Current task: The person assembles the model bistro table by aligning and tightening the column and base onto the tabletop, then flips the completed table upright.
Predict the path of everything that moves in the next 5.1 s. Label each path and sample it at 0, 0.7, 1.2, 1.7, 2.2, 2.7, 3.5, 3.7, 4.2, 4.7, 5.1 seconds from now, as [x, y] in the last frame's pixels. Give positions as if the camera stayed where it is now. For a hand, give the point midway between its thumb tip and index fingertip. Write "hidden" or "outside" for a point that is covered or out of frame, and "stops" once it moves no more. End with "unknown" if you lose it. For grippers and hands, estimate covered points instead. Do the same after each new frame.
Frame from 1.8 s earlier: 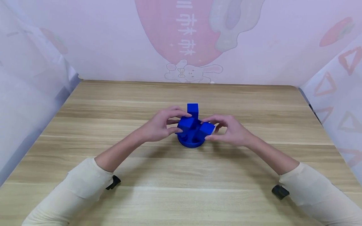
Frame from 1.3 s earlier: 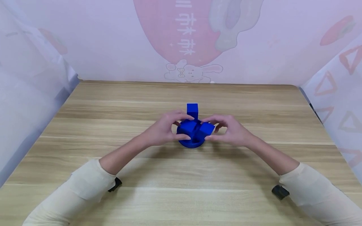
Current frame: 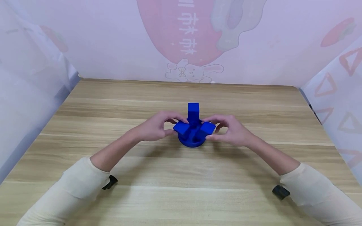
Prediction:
blue screw-in table leg: [183, 130] [182, 127] [179, 125] [179, 124] [184, 123] [185, 123] [186, 130] [188, 130] [187, 129] [181, 130] [181, 129]
left hand: [177, 129] [177, 127] [176, 123] [174, 122] [179, 120] [179, 121] [182, 130] [182, 129] [181, 129] [178, 131] [177, 130]

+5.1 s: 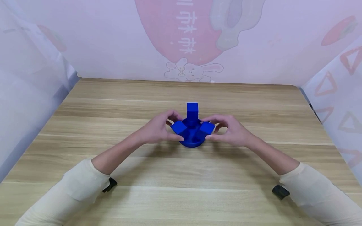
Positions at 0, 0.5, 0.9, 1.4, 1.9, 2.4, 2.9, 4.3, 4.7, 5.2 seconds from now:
blue round tabletop with attached legs: [192, 133] [192, 133] [192, 132] [191, 132] [191, 132] [191, 132] [191, 133] [192, 133] [192, 133] [193, 125]
blue screw-in table leg: [180, 129] [180, 129] [180, 129] [180, 129] [180, 129] [179, 129] [179, 129] [180, 130] [180, 129] [182, 113]
left hand: [176, 130] [175, 129] [175, 129] [174, 130] [174, 130] [174, 130] [174, 128] [177, 130] [178, 132] [177, 122]

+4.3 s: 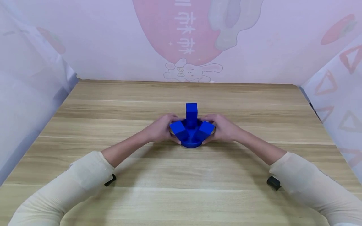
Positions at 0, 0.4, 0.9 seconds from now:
blue round tabletop with attached legs: [192, 134] [192, 133] [192, 125]
blue screw-in table leg: [179, 130] [179, 130] [181, 114]
left hand: [177, 131] [178, 132] [176, 122]

